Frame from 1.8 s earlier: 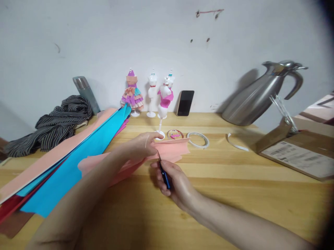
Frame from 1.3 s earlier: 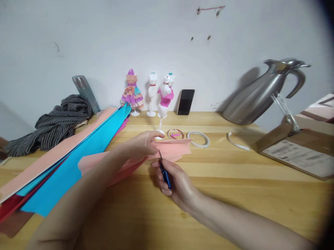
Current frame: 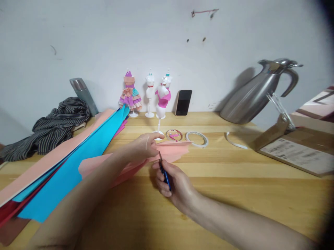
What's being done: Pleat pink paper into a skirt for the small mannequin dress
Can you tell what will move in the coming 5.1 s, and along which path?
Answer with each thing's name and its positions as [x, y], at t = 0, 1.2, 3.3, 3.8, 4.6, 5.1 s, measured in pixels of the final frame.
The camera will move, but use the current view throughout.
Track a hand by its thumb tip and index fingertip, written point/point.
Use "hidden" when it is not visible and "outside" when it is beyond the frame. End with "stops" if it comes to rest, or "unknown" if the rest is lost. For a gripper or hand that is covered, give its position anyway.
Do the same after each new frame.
blue thread snips: [164, 173] [164, 171] [187, 145] [193, 145] [194, 135] [194, 132]
long pink paper sheet: [131, 161] [132, 161] hidden [143, 145] [134, 144] [136, 144]
right hand: [161, 159]/[156, 167] [161, 160]/[158, 168] [189, 152]/[183, 147] [193, 148]/[189, 145] [193, 136]/[192, 139] [185, 138]/[185, 134]

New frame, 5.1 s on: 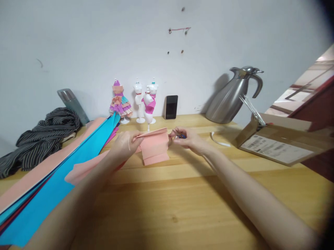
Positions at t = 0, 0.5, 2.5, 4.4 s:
blue thread snips: [178, 136] [176, 137] hidden [166, 164]
long pink paper sheet: [125, 151] [127, 157] [145, 166] [134, 184]
left hand: [143, 137]/[143, 144] [148, 143]/[142, 151] [143, 165]/[141, 161] [160, 156]/[157, 160]

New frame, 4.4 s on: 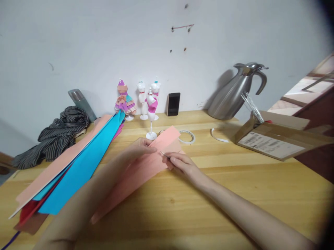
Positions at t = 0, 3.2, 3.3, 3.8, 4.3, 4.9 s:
left hand: [161, 150]/[159, 154] [160, 153]/[151, 155] [160, 152]/[149, 153] [158, 149]/[149, 152] [158, 151]/[148, 152] [160, 151]/[151, 155]

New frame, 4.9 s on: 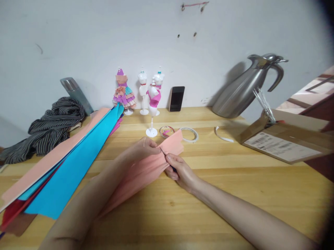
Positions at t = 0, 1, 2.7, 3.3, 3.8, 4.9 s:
long pink paper sheet: [142, 172] [141, 173] hidden hidden [142, 175] [137, 180]
right hand: [166, 155]/[170, 164] [166, 156]/[170, 163] [167, 155]/[172, 165] [167, 156]/[174, 165] [167, 156]/[172, 165] [174, 158]/[173, 167]

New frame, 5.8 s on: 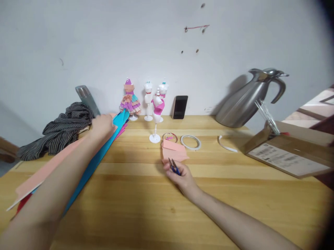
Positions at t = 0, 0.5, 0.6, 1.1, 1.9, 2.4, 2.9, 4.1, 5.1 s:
blue thread snips: [174, 167] [180, 149] [182, 149] [184, 157] [186, 154] [179, 159] stops
long pink paper sheet: [70, 151] [86, 150] stops
short pink paper strip: [174, 151] [171, 152] [173, 155] [168, 160] [162, 180] [150, 177] [148, 175] [166, 169] [174, 184]
small magenta paper scrap: [169, 139] [169, 139] [169, 139] [169, 139] [169, 139] [171, 140] [178, 133] [190, 141] [190, 141]
left hand: [118, 127]/[112, 124] [168, 160]/[166, 162] [166, 160]/[164, 162] [158, 144]/[158, 157] [145, 165]/[147, 167] [143, 157]/[150, 159] [145, 157]/[150, 158] [155, 166]/[161, 164] [154, 157]/[148, 160]
right hand: [166, 170]/[165, 169] [180, 151]/[177, 148] [180, 150]/[178, 152] [178, 158]/[181, 163] [180, 153]/[181, 156] [172, 144]/[174, 143] [184, 134]/[182, 136] [172, 151]/[168, 148] [169, 168]/[172, 168]

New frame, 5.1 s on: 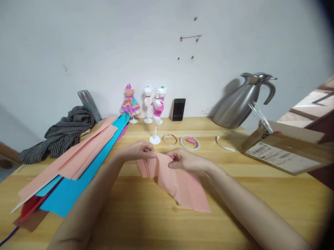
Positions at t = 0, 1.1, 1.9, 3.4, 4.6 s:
short pink paper strip: [175, 181] [182, 145] [187, 165] [180, 168] [180, 173]
left hand: [156, 157]/[150, 160] [153, 131]/[148, 126] [162, 169]/[166, 166] [161, 141]/[159, 142] [168, 142]/[164, 142]
right hand: [170, 168]/[173, 167] [189, 135]/[195, 140] [190, 145]/[196, 150] [177, 144]/[175, 134] [176, 138]/[179, 140]

